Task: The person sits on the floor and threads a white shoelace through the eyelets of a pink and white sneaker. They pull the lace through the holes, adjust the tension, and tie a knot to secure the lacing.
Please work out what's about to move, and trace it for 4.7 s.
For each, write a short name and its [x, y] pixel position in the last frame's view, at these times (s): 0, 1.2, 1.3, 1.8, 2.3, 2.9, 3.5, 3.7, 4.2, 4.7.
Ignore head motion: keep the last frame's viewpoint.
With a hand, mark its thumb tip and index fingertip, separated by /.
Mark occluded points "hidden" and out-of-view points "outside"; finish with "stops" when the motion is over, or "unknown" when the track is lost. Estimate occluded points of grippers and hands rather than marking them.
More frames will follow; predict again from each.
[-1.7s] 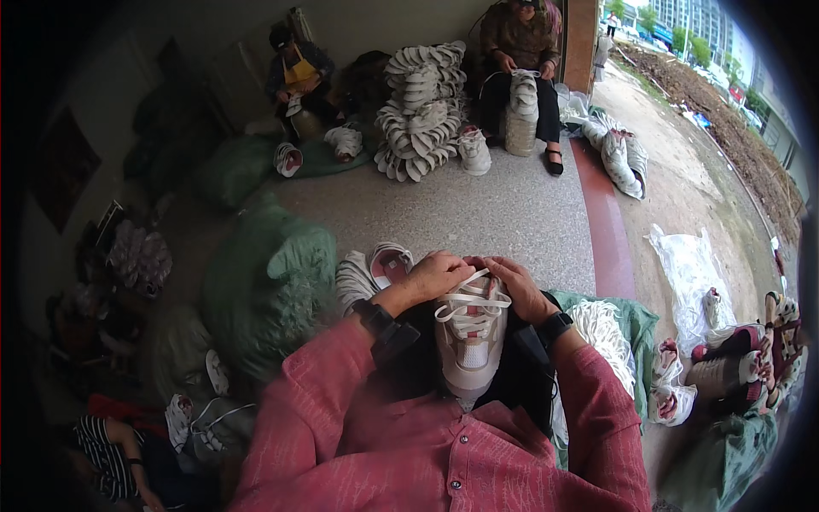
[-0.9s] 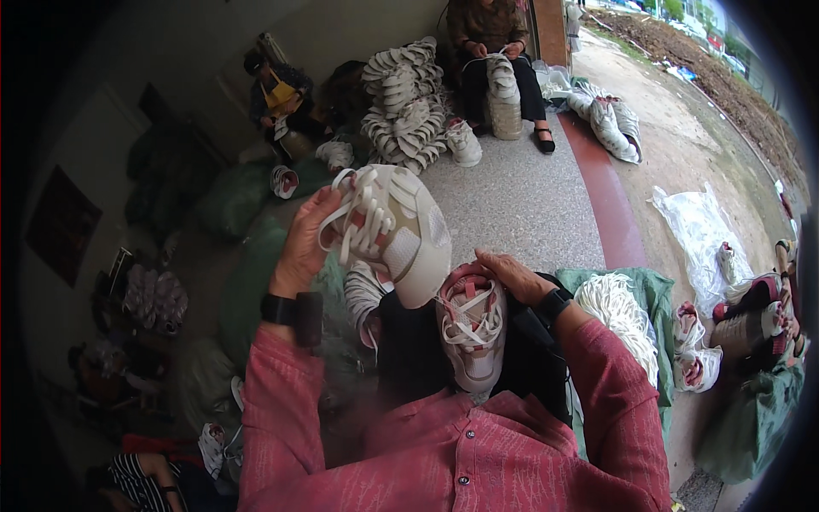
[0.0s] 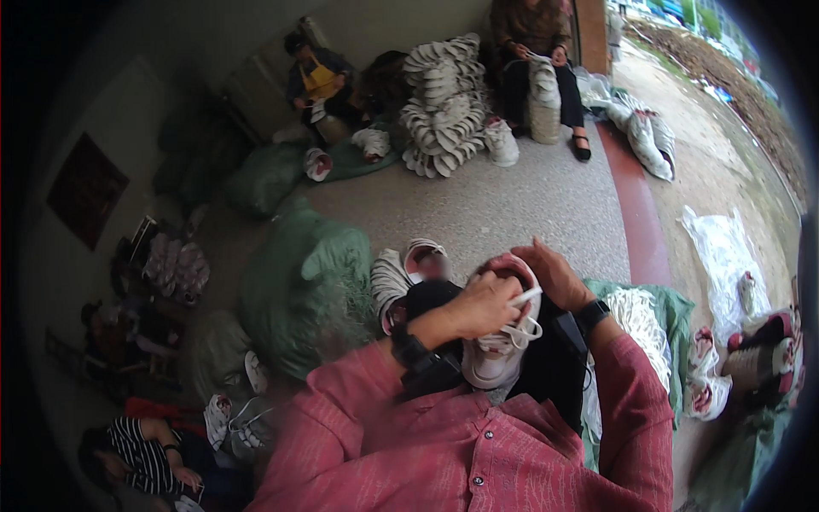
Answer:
stack of laced white sneaker uppers: [500, 325] [463, 223] [476, 207] [591, 216] [562, 259] [513, 268] stops
left hand: [517, 310]/[511, 293] [435, 186]/[443, 183] [441, 174]/[451, 170] [455, 225]/[458, 224] [464, 291]/[459, 286] [465, 289]/[460, 285] [462, 284]/[460, 282] [468, 283]/[464, 276] [496, 294]/[513, 270] [491, 292]/[511, 272]
right hand: [536, 239]/[509, 253] [504, 236]/[495, 226] [508, 228]/[502, 219] [610, 223]/[603, 222] [568, 266]/[566, 267] [563, 297]/[563, 301] [623, 363]/[621, 367] [620, 372]/[617, 375] [619, 353]/[615, 355] [634, 385]/[635, 381]

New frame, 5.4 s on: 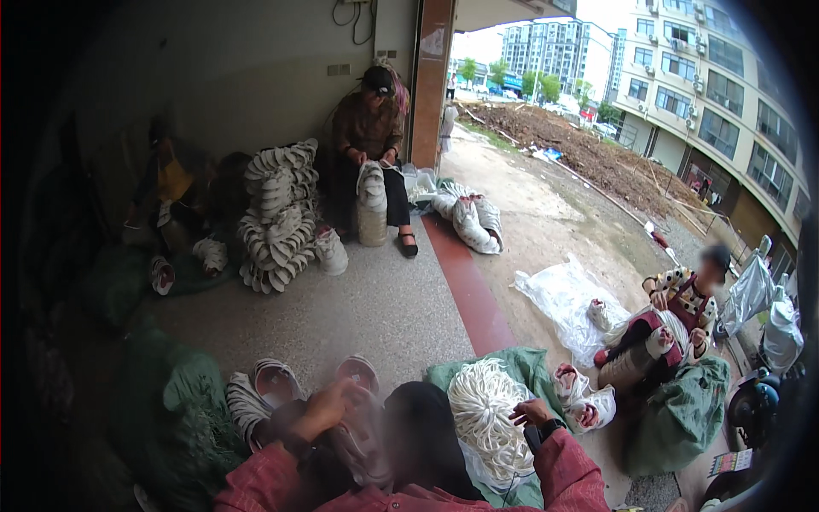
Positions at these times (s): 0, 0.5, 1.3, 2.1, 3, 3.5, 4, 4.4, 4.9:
flat white shoelace: hidden hidden [505, 437] [506, 401] [319, 461] [373, 462] [406, 483] [410, 480] [370, 487]
left hand: [347, 400]/[355, 387] [342, 404]/[353, 390] [335, 404]/[337, 388] [271, 437]/[278, 439] [208, 442]/[212, 447] [205, 459]/[204, 457] [194, 472]/[194, 463] [173, 442]/[177, 437] [338, 446]/[340, 447]
right hand: [517, 409]/[514, 411] [500, 436]/[506, 432] [502, 434]/[507, 441] [519, 394]/[517, 397] [411, 461]/[411, 458] [589, 368]/[584, 376] [636, 388]/[631, 388] [627, 376]/[620, 374] [397, 450]/[391, 446]

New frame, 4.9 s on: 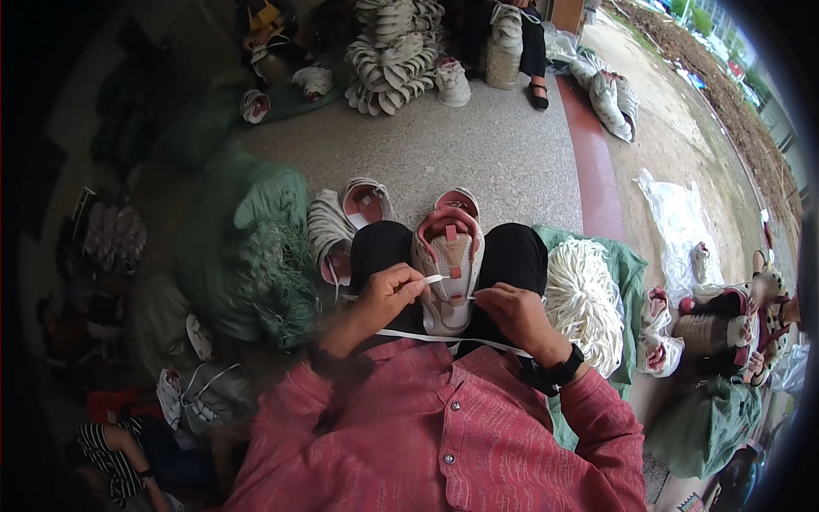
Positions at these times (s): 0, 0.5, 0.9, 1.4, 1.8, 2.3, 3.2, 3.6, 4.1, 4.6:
pink and white sneaker upper: [449, 269] [448, 273] [449, 274] [449, 268] [452, 267] [452, 268] [452, 265] [449, 267] [432, 258] [427, 257]
flat white shoelace: [442, 339] [455, 343] [456, 339] [442, 339] [444, 340] [445, 340] [444, 340] [443, 340] [450, 338] [398, 330]
left hand: [423, 279]/[424, 281] [453, 236]/[456, 211] [445, 232]/[444, 222] [439, 281]/[442, 271] [446, 296]/[448, 280] [445, 296]/[449, 279] [445, 298]/[443, 275] [442, 298]/[439, 276] [430, 287]/[425, 282] [345, 225]/[349, 223]
right hand: [487, 302]/[483, 296] [466, 231]/[463, 223] [471, 237]/[468, 231] [471, 290]/[470, 283] [471, 295]/[471, 288] [475, 292]/[466, 284] [466, 290]/[462, 281] [458, 286]/[449, 273] [452, 288]/[442, 263] [467, 298]/[469, 286]

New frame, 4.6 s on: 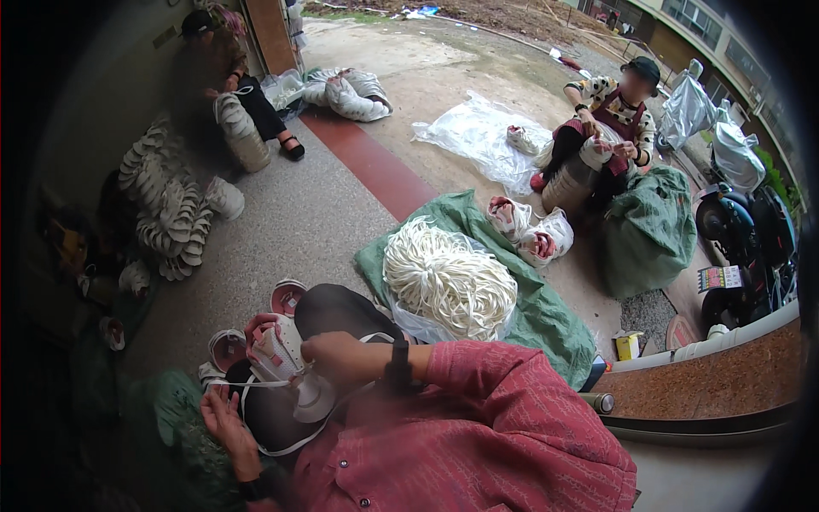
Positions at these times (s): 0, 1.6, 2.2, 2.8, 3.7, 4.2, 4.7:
pink and white sneaker upper: [287, 362] [317, 350] stops
flat white shoelace: [301, 435] [312, 370] [299, 376] [301, 374] [305, 373] [297, 380] [299, 380]
left hand: [209, 395]/[212, 390] outside [278, 385]/[281, 379] [291, 388]/[288, 396] [294, 376]/[295, 384] [292, 389]/[283, 369] [292, 390]/[280, 382]
right hand: [316, 376]/[312, 365] [550, 238]/[545, 234] [322, 333]/[320, 330] [318, 361]/[329, 364] [314, 364]/[323, 362] [308, 365]/[289, 365] [316, 364]/[291, 360]

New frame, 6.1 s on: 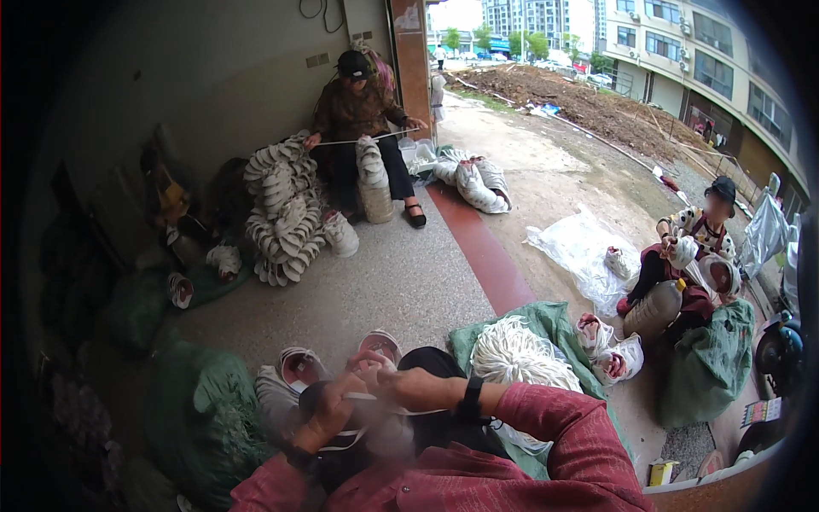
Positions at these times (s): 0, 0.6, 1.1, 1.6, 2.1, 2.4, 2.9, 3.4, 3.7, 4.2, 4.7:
flat white shoelace: [369, 399] [374, 413] [374, 416] [369, 418] [366, 407] [367, 421] [408, 385] [370, 416] [362, 420] [388, 410] [385, 409]
left hand: [359, 390]/[362, 396] [372, 403]/[375, 397] [388, 402]/[391, 394] [365, 378]/[366, 374] [348, 390]/[368, 400] [395, 431]/[404, 423] [400, 427]/[409, 421] [343, 385]/[356, 384] [354, 394]/[365, 387] [360, 390]/[372, 385] [362, 396]/[370, 394]
right hand: [393, 407]/[381, 398] [398, 406]/[389, 399] [398, 403]/[395, 397] [390, 401]/[387, 394] [389, 389]/[385, 399] [387, 391]/[383, 396] [412, 325]/[403, 328] [364, 388]/[355, 376] [359, 392]/[347, 381] [362, 384]/[357, 383] [364, 389]/[355, 384]

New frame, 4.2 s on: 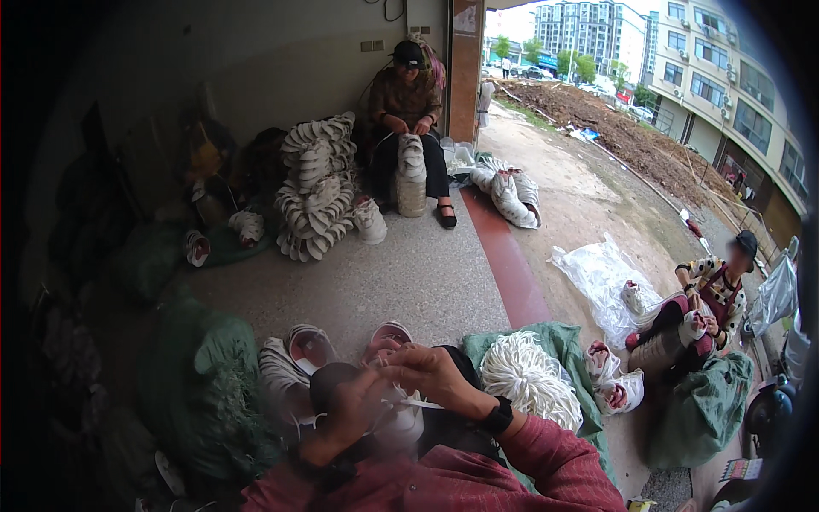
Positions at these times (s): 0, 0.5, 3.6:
flat white shoelace: [409, 402] [406, 401] [540, 238]
left hand: [385, 378]/[396, 375] [384, 385]/[391, 383] [427, 398]/[424, 396]

